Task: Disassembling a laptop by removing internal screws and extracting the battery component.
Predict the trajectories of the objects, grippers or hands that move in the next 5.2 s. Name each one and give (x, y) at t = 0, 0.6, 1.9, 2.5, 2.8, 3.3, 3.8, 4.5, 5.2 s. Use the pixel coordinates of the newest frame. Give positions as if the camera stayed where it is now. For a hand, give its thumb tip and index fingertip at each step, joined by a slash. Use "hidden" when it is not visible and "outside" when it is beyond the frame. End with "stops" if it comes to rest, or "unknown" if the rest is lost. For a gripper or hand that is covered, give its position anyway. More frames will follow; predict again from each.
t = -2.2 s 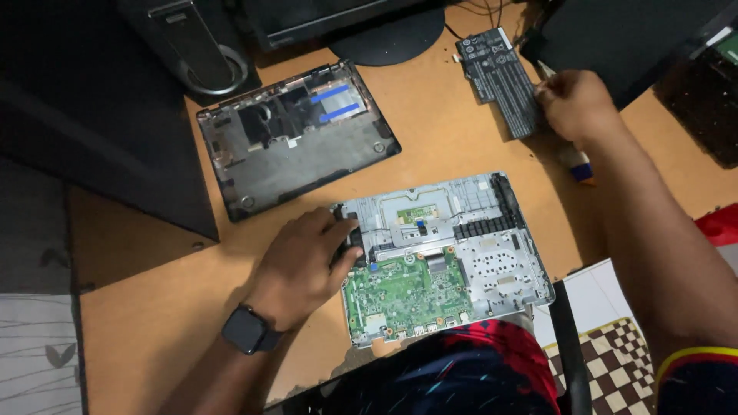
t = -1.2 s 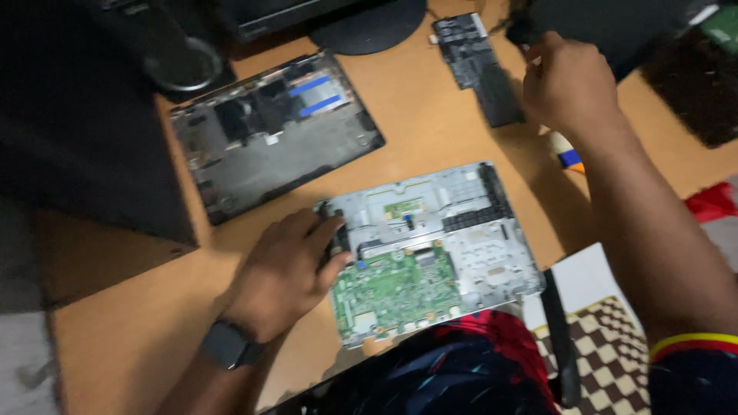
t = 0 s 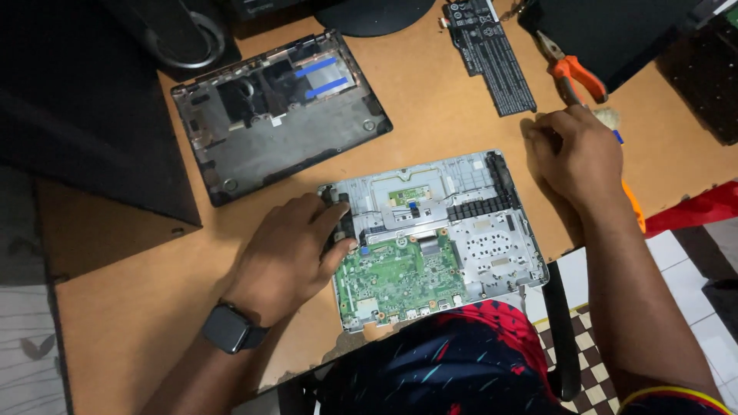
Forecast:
open laptop chassis with green motherboard: (434, 240) (434, 240) (434, 240) (441, 234) (435, 230) (444, 220) (448, 227) (438, 229) (445, 222)
short straight black plastic bracket: (346, 219) (342, 223) (350, 194) (355, 187) (355, 187) (355, 187) (363, 196) (360, 134) (351, 127)
left hand: (350, 245)/(345, 207) (343, 248)/(343, 211) (348, 231)/(346, 223) (341, 251)/(336, 206) (343, 249)/(339, 204) (348, 234)/(352, 186) (343, 233)/(348, 183) (344, 235)/(347, 185) (339, 221)/(343, 182)
right hand: (535, 132)/(534, 125) (561, 129)/(556, 122) (559, 134)/(551, 126) (554, 162)/(553, 168) (526, 205)/(523, 193) (543, 206)/(536, 193) (378, 215)/(372, 202) (377, 150)/(362, 139) (545, 183)/(547, 174)

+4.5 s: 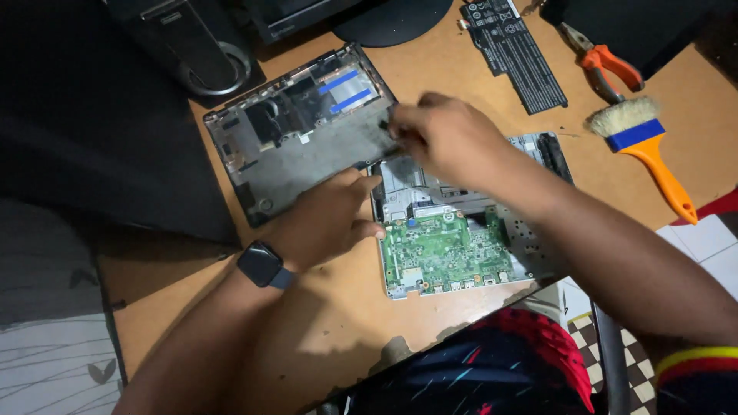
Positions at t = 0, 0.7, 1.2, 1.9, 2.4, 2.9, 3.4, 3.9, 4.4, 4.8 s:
open laptop chassis with green motherboard: (475, 219) (482, 212) (477, 228) (478, 225) (490, 216) (497, 228) (487, 201) (394, 127) (391, 85) (388, 94)
left hand: (378, 229)/(378, 179) (371, 216)/(375, 176) (372, 210)/(375, 183) (365, 203)/(390, 180) (362, 204)/(391, 174) (374, 214)/(389, 169) (373, 151)/(399, 164) (300, 110)/(313, 79) (249, 78)/(273, 55) (272, 70)/(278, 75)
right hand: (411, 139)/(395, 129) (589, 164)/(589, 156) (583, 205)/(580, 192) (581, 257)/(589, 230) (603, 230)/(584, 218) (614, 230)/(590, 223) (614, 215)/(601, 205) (581, 218)/(553, 201) (572, 138)/(559, 129) (564, 119)/(570, 120)

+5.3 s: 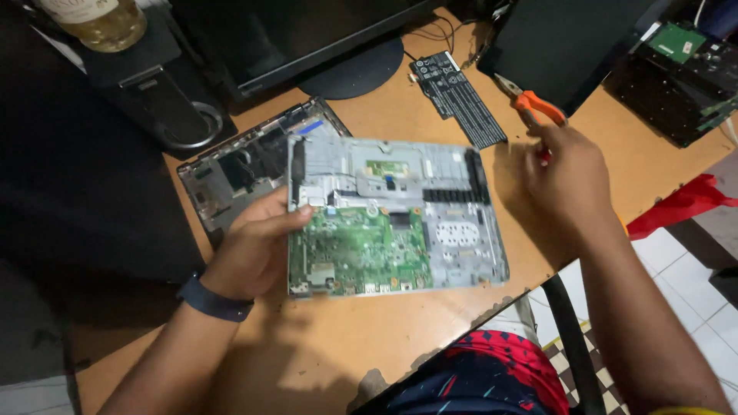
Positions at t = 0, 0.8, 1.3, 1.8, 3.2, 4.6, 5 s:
open laptop chassis with green motherboard: (394, 217) (431, 247) (435, 254) (435, 259) stops
L-shaped ribbed black plastic bracket: (459, 195) (459, 195) (459, 195) (483, 232) (500, 225) (538, 237) (534, 189)
left hand: (311, 211)/(334, 184) (351, 232)/(351, 236) (349, 237)/(319, 259) (347, 250)/(318, 263) (351, 254)/(320, 266) stops
right hand: (533, 149)/(523, 136) (513, 233)/(516, 211) (499, 212)/(521, 214) (492, 204)/(520, 203) (499, 202)/(507, 194) (541, 202)/(538, 188) (507, 221)/(521, 214)

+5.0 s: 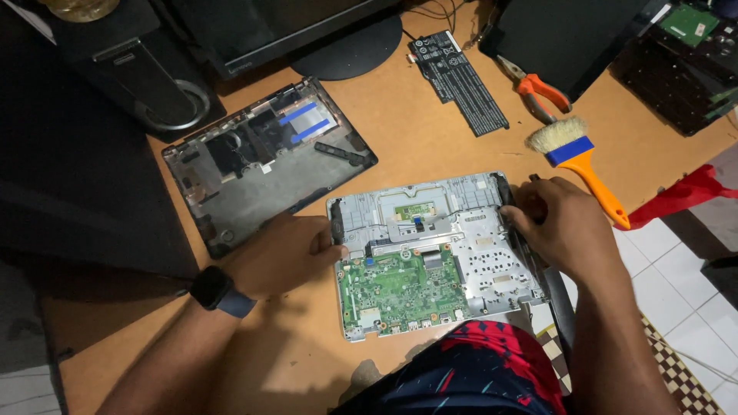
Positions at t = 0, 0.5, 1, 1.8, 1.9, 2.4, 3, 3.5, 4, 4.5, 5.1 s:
L-shaped ribbed black plastic bracket: (534, 179) (534, 178) hidden hidden hidden (524, 233) (524, 233) (521, 227) (533, 182) hidden hidden
left hand: (344, 250)/(313, 257) (343, 250)/(315, 258) (343, 247)/(314, 257) (334, 246)/(320, 257) (335, 246)/(320, 257) (336, 245)/(320, 257) (344, 249)/(314, 256) (344, 249)/(311, 257) (340, 234)/(327, 216) (341, 237)/(336, 223) (338, 238)/(321, 236)
right hand: (505, 212)/(520, 204) (507, 209)/(515, 199) (514, 202)/(517, 179) (497, 197)/(497, 171) (500, 195)/(499, 171) (499, 192)/(501, 169) (499, 194)/(502, 172) (499, 192)/(504, 177) (512, 208)/(524, 196) (581, 229)/(577, 225) (611, 324)/(586, 301)

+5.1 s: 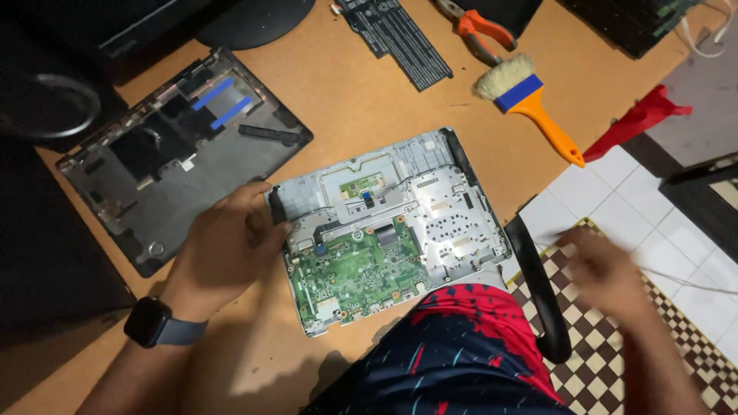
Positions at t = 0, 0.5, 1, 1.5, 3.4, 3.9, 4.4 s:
open laptop chassis with green motherboard: (387, 231) (381, 240) (381, 241) (378, 227) (374, 236) (374, 239) (383, 227)
left hand: (284, 229)/(263, 231) (278, 238)/(267, 205) (276, 241)/(263, 194) (283, 228)/(263, 189) (279, 213)/(266, 186) (277, 215)/(265, 186) (283, 216)/(270, 183)
right hand: (579, 263)/(554, 244) (537, 294)/(541, 288) (493, 225)/(491, 229) (447, 178)/(448, 182) unknown

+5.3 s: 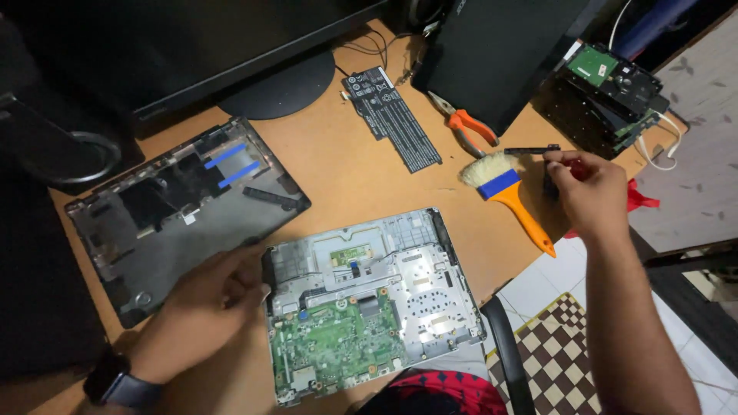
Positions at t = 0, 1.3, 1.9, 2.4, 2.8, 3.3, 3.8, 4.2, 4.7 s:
open laptop chassis with green motherboard: (369, 303) (367, 310) (367, 308) (367, 305) (366, 305) (361, 303) (373, 277) (367, 241) (370, 233)
L-shaped ribbed black plastic bracket: (549, 168) (477, 210) stops
paintbrush with orange handle and blue band: (503, 189) (489, 211) (522, 172) stops
small red screwdriver: hidden hidden hidden (491, 216) (466, 206) (467, 210) (467, 210) hidden hidden
left hand: (257, 293)/(264, 255) (256, 296)/(268, 256) (257, 297)/(266, 257) (255, 297)/(273, 256) (264, 300)/(269, 262) (267, 316)/(269, 272) (257, 285)/(240, 228) (289, 223)/(270, 179) (306, 228)/(285, 188)
right hand: (554, 167)/(546, 160) (506, 233)/(510, 219) (538, 193)/(543, 185) (503, 219)/(495, 197) (467, 213)/(473, 200) (449, 288)/(454, 252) (470, 249)/(471, 213) (464, 218)/(471, 187) (459, 218)/(466, 194)

